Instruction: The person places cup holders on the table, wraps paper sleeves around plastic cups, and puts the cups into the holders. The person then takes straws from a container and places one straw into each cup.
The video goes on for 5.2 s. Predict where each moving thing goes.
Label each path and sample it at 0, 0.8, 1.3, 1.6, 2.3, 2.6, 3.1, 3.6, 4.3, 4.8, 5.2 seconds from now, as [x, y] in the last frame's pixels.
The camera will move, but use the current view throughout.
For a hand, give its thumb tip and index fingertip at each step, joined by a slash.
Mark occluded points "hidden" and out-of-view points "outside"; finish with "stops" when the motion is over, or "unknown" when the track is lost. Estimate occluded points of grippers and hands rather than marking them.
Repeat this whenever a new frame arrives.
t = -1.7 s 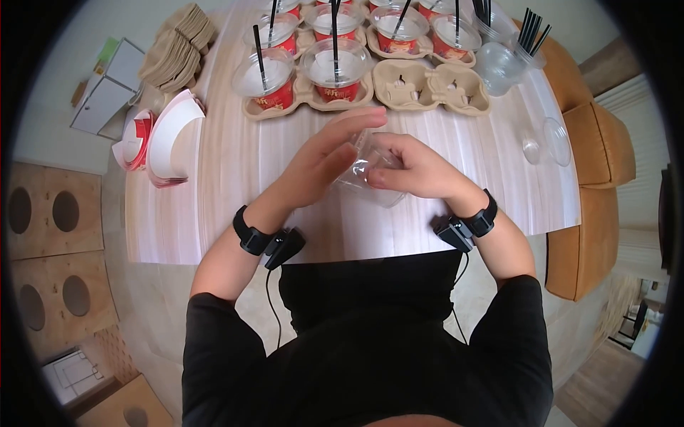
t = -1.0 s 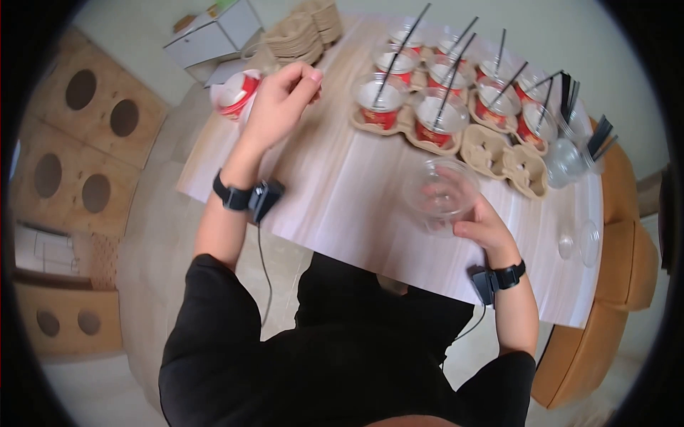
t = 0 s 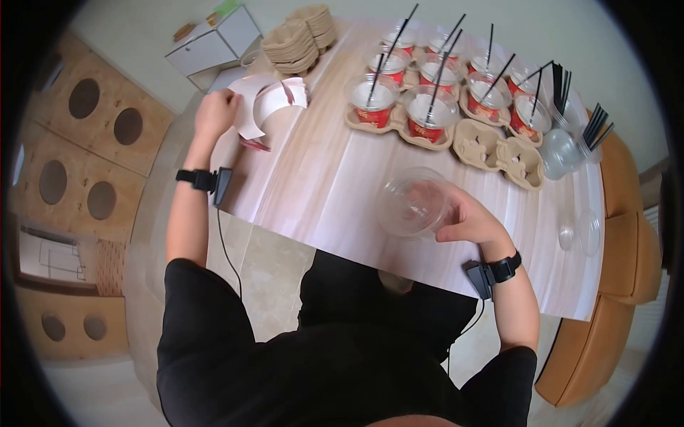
clear plastic cup with lid: [415, 203] [451, 171] [452, 155] [441, 156] [438, 158] [439, 159] [446, 155] [447, 153] [449, 153] [451, 153] [448, 158]
red paper sleeve with fireworks: [251, 94] [401, 184] [446, 143] [436, 176] [437, 173] [437, 176] [444, 168] [445, 165] [445, 169] [444, 172] [440, 167]
left hand: [238, 96]/[233, 98] [415, 152]/[422, 151] [428, 170]/[427, 109] [430, 169]/[417, 108] [435, 161]/[418, 114] [437, 166]/[421, 116] [433, 159]/[416, 121] [435, 171]/[419, 142] [434, 173]/[422, 153] [434, 173]/[423, 159] [429, 158]/[424, 149]
right hand: [436, 238]/[416, 182] [468, 211]/[449, 167] [486, 168]/[457, 155] [453, 179]/[459, 154] [440, 184]/[459, 148] [436, 189]/[451, 151] [444, 179]/[459, 147] [449, 176]/[460, 148] [452, 177]/[472, 155] [450, 179]/[471, 145] [456, 174]/[484, 135]

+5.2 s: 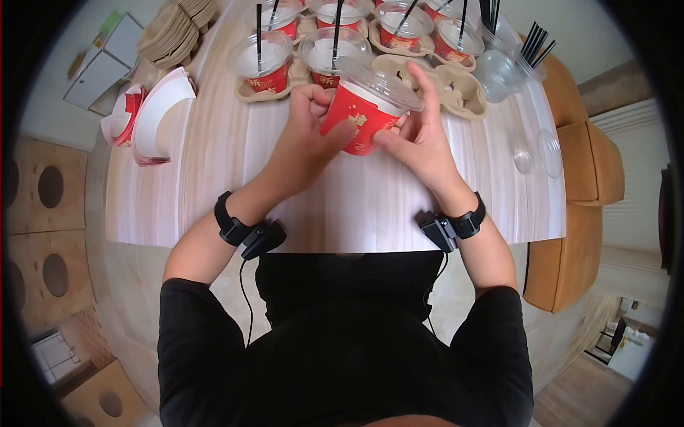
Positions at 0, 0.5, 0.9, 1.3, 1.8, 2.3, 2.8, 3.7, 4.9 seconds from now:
clear plastic cup with lid: [369, 107] [362, 116] [357, 126] [354, 135] [428, 59] [408, 72] stops
red paper sleeve with fireworks: [360, 120] [353, 128] [349, 138] [346, 152] [417, 73] [404, 89] stops
left hand: [344, 114]/[334, 104] [326, 102]/[364, 100] [335, 108]/[372, 115] [340, 114]/[366, 114] [337, 114]/[338, 126] stops
right hand: [384, 125]/[409, 68] [386, 133]/[382, 82] [379, 140]/[376, 89] [374, 153]/[367, 95] [430, 77]/[451, 43] [422, 99]/[426, 50] [456, 110]/[439, 58] [480, 20]/[484, 9] [457, 7]/outside

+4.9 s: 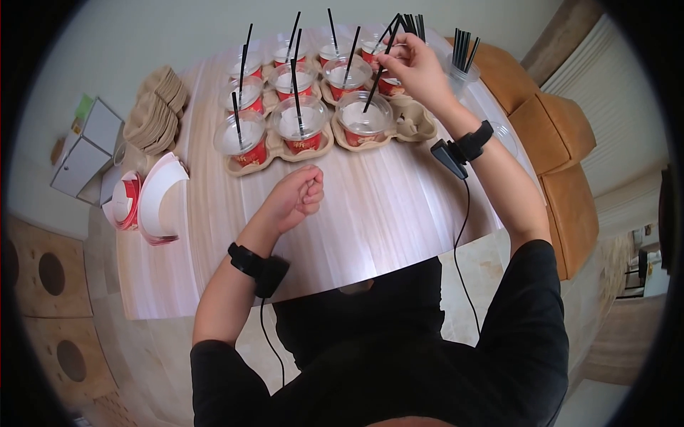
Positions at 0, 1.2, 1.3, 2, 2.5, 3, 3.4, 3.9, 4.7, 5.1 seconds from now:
black straw: [381, 68] [366, 92] stops
clear plastic cup: hidden [487, 146] [465, 150] [327, 182] [326, 185] [327, 182] [321, 176] [315, 165] [330, 175] [326, 185]
clear plastic lid: hidden [440, 86] [440, 86] [440, 86] [437, 87] [438, 85] [439, 82] [394, 138] [336, 171] [326, 181]
left hand: [315, 171]/[315, 180] [316, 170]/[319, 179] [317, 172]/[323, 180] [309, 190]/[335, 154] [313, 191]/[336, 156] [313, 190]/[334, 155] [309, 187]/[329, 149] [323, 195]/[316, 145] [310, 174]/[313, 151] [285, 159]/[311, 152]
right hand: [383, 53]/[386, 43] [502, 150]/[501, 150] [486, 156]/[483, 154] [443, 98]/[442, 86] [453, 104]/[454, 100] [459, 98]/[456, 91] [458, 92]/[459, 89] [421, 124]/[426, 125] [355, 158]/[362, 155] [349, 178]/[331, 137]

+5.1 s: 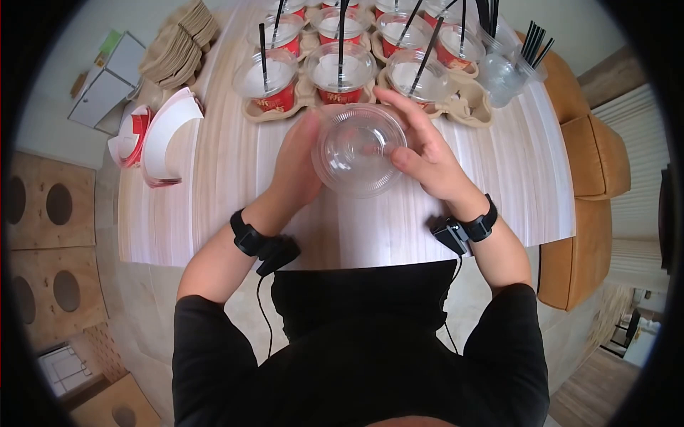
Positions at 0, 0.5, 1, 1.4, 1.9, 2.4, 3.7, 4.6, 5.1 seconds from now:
clear plastic cup: [358, 153] [366, 146] [369, 160] [353, 161] [354, 157] [353, 161] [349, 127] [350, 126] [359, 124]
clear plastic lid: [359, 148] [359, 137] [351, 142] [346, 146] [350, 143] [348, 152] [349, 101] [348, 101] [358, 96]
red paper sleeve with lanterns: [164, 131] [164, 131] [164, 131] [164, 131] [162, 127] [147, 118] [358, 146] [353, 142] [361, 139]
left hand: [313, 111]/[347, 109] [351, 146]/[361, 123] [344, 141]/[368, 104] [277, 135]/[307, 90] [148, 157]/[140, 162] [128, 143]/[125, 150] [345, 137]/[317, 79] [352, 143]/[313, 83] [353, 138]/[314, 92]
right hand: [389, 153]/[376, 96] [392, 138]/[364, 109] [373, 157]/[355, 147] [396, 175]/[342, 143] [385, 186]/[343, 139] [384, 190]/[345, 142] [375, 147]/[366, 125] [365, 163]/[366, 119] [372, 156]/[369, 110]

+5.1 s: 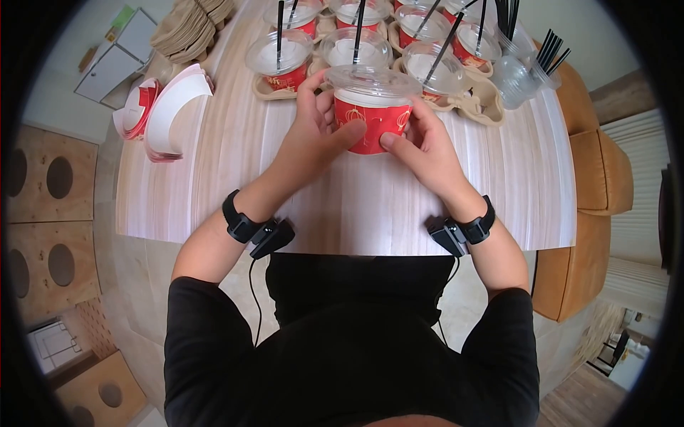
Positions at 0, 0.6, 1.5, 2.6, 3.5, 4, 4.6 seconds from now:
clear plastic cup: [371, 109] [376, 108] [377, 105] [384, 121] [382, 125] [506, 80] [490, 93]
clear plastic lid: [373, 81] [378, 78] [382, 74] [391, 95] [392, 90] [523, 68] [497, 84]
red paper sleeve with lanterns: [371, 125] [376, 124] [375, 124] [378, 141] [379, 140] [495, 92] [481, 104]
left hand: [364, 122]/[328, 74] [364, 131]/[337, 94] [367, 143]/[342, 109] [344, 120]/[351, 123] [346, 116]/[370, 103] [338, 109]/[358, 118] [340, 111]/[351, 127]
right hand: [382, 142]/[383, 96] [386, 133]/[394, 89] [393, 137]/[412, 112] [390, 150]/[411, 69] [409, 131]/[405, 83] [512, 104]/[541, 63] [489, 112]/[509, 77]

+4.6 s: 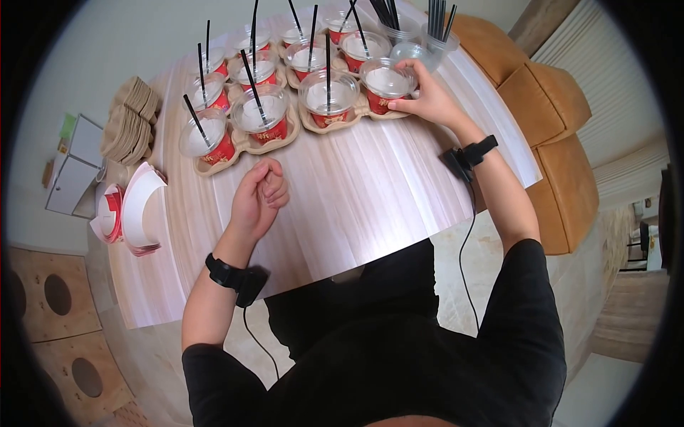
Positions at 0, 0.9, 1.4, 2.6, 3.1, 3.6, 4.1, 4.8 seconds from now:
black straw: hidden hidden [372, 4] [398, 60] [397, 60] [397, 60] [397, 60] [391, 60]
left hand: [262, 164]/[275, 174] [255, 157]/[261, 175] [262, 160]/[264, 175] [263, 159]/[267, 174] [266, 160]/[269, 175] [262, 159]/[257, 177] [257, 164]/[247, 183] [251, 160]/[253, 180]
right hand: [390, 105]/[397, 65] [372, 17]/[375, 10] [374, 16]/[379, 9] [386, 24]/[390, 45] [424, 36]/[426, 39] [455, 57]/[454, 71] [428, 59]/[425, 61] [381, 105]/[387, 62]

